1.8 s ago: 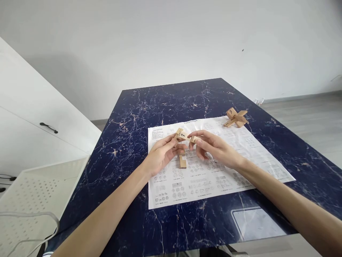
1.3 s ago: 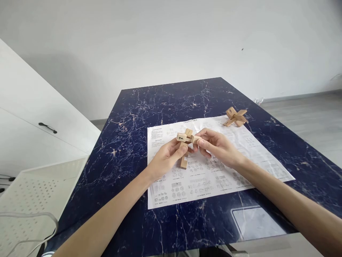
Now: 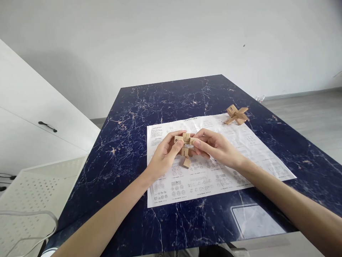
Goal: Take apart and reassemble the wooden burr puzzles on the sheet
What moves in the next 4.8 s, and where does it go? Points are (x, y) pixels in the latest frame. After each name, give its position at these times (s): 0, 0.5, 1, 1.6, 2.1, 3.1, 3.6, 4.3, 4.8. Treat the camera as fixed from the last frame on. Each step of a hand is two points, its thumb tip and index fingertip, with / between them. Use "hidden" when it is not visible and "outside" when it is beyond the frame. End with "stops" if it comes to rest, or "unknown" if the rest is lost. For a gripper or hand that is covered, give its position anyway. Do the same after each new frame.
light wooden notched block marked 1: (185, 145) (187, 154) (185, 152) (184, 154) (184, 154) (186, 156) (188, 158) (188, 148) (163, 132)
light wooden notched block marked 3: (185, 141) (192, 149) (188, 147) (187, 150) (187, 149) (186, 147) (188, 149) (188, 141) (162, 128)
left hand: (185, 140)/(189, 132) (188, 141)/(191, 141) (185, 139)/(188, 138) (187, 141)/(188, 146) (187, 141)/(189, 146) (185, 141)/(186, 149) (186, 144)/(186, 151) (199, 158)/(189, 136) (175, 132)/(164, 123)
right hand: (194, 141)/(197, 146) (192, 141)/(197, 153) (191, 147)/(196, 154) (192, 147)/(199, 156) (191, 146)/(200, 157) (190, 145)/(198, 158) (191, 148)/(201, 161) (200, 133)/(205, 154) (184, 176)/(185, 146)

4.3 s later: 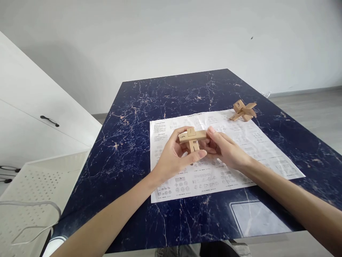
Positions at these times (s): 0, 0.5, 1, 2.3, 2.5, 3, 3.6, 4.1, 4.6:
light wooden notched block marked 1: (193, 143) (167, 126) (180, 131) (191, 142) (192, 142) (193, 143) (196, 145) (194, 146) (196, 150)
light wooden notched block marked 3: (193, 136) (166, 122) (178, 124) (190, 133) (191, 134) (191, 136) (194, 138) (186, 136) (187, 142)
light wooden notched block marked 2: (191, 160) (191, 160) (197, 137) (201, 142) (201, 142) (200, 142) (199, 145) (197, 138) (199, 140)
left hand: (206, 153)/(195, 131) (179, 127)/(168, 118) (192, 138)/(178, 118) (204, 153)/(191, 125) (205, 155)/(192, 128) (206, 156)/(194, 129) (209, 159)/(197, 131) (207, 155)/(194, 130) (210, 160)/(196, 139)
right hand: (207, 128)/(211, 149) (188, 171)/(189, 142) (197, 147)/(191, 127) (203, 140)/(188, 136) (202, 140)/(189, 137) (201, 142)/(188, 140) (200, 144)/(189, 141) (199, 138)/(194, 138) (202, 140)/(200, 147)

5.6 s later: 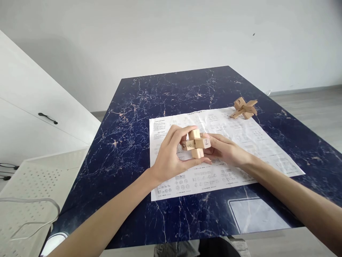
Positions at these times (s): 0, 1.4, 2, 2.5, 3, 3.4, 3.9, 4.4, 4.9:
light wooden notched block marked 1: (196, 145) (243, 108) (243, 118) stops
light wooden notched block marked 3: (188, 145) (243, 108) (243, 118) stops
light wooden notched block marked 2: (203, 143) (243, 108) (243, 118) stops
left hand: (212, 163)/(199, 130) (199, 145)/(198, 136) (202, 155)/(202, 155) (200, 157)/(201, 158) stops
right hand: (201, 135)/(204, 153) (226, 109)/(227, 112) (202, 125)/(202, 132) (194, 130)/(198, 139) (200, 123)/(197, 137) (207, 116)/(202, 130) (203, 119)/(201, 132) stops

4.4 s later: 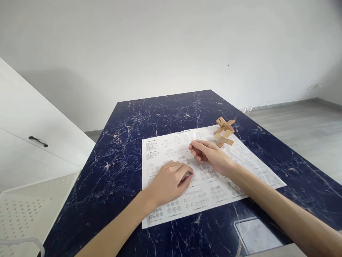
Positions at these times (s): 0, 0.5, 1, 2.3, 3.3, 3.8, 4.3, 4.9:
right hand: (191, 141)/(191, 151) (191, 141)/(191, 151) (191, 142)/(191, 152) (191, 142)/(191, 152) (188, 148)/(190, 157) stops

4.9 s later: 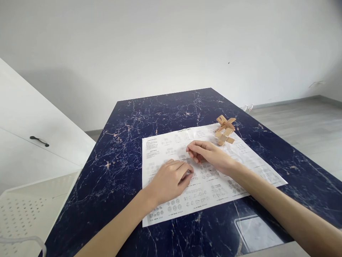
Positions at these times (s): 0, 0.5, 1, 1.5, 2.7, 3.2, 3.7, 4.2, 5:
brown flat-slat wooden burr puzzle: (226, 124) (226, 124) (226, 124) (224, 122) (216, 124) (204, 127) (203, 127) (203, 126) (181, 154)
left hand: (191, 175)/(192, 176) (191, 175)/(193, 176) (190, 175)/(193, 177) (190, 175)/(192, 177) (190, 175)/(192, 176) (190, 175)/(192, 176) (191, 175)/(192, 177) (190, 175)/(193, 177) (191, 165)/(172, 140)
right hand: (187, 145)/(190, 154) (199, 135)/(199, 144) (221, 124)/(217, 123) (214, 129)/(214, 127) (219, 128)/(212, 128) (212, 129)/(209, 127) (203, 137)/(199, 137) (207, 134)/(197, 129) (191, 150)/(187, 150)

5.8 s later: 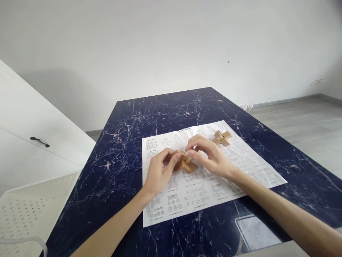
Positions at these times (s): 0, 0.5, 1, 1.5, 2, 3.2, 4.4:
brown flat-slat wooden burr puzzle: (184, 162) (178, 162) (176, 156) (178, 153) (175, 154) (174, 153) (176, 156)
left hand: (181, 154)/(180, 161) (172, 147)/(176, 150) (184, 162)/(183, 147) (184, 162)/(182, 147) (185, 163)/(180, 145) (185, 162)/(182, 149) (183, 156)/(187, 149)
right hand: (189, 152)/(188, 154) (185, 159)/(185, 157) (186, 157)/(184, 153) (189, 153)/(187, 150) (187, 156)/(186, 153) (189, 155)/(188, 153) (187, 150)/(186, 149)

